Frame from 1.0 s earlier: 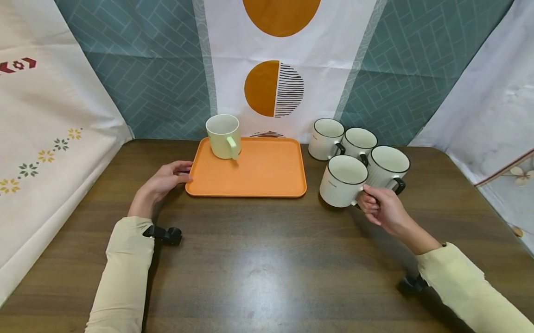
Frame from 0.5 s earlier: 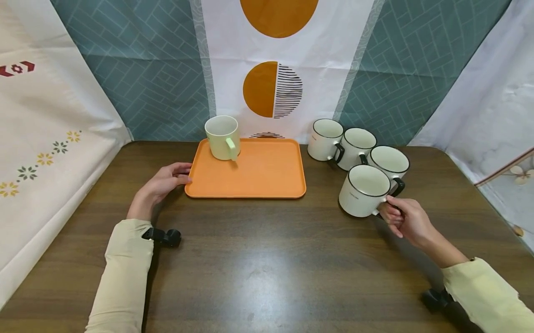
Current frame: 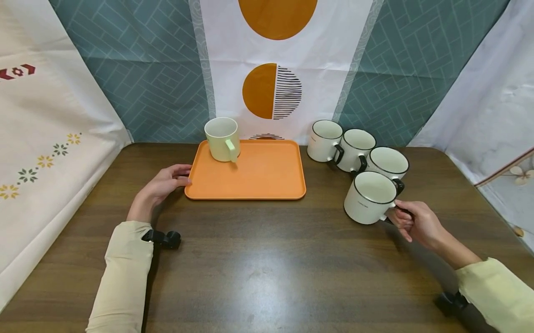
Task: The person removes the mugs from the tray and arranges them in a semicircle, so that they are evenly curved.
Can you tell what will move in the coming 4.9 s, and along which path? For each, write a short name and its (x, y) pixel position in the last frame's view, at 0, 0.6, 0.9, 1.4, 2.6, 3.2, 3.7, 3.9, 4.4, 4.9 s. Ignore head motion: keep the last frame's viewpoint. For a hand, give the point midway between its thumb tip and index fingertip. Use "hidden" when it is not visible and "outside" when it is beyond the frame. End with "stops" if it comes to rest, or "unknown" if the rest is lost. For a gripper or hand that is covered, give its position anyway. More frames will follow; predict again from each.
right hand: (402, 211) (406, 210) (406, 209) (396, 207) (352, 143) (273, 130) (239, 138) (229, 145) (228, 149) (234, 154)

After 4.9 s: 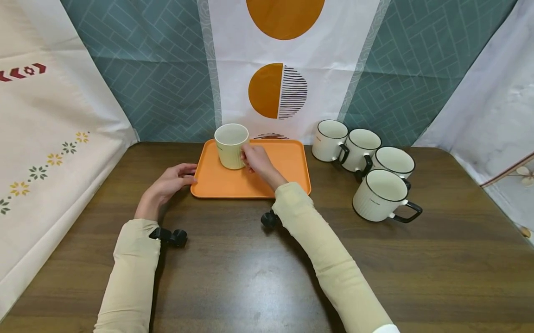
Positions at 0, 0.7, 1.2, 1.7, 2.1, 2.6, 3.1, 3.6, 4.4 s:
light green mug: (232, 146) (244, 159) (251, 164) (270, 162) (291, 175) (320, 191) (337, 207) (350, 212) (352, 209)
right hand: (240, 153) (256, 168) (263, 173) (287, 172) (312, 189) (345, 209) (367, 225) (383, 231) (379, 229)

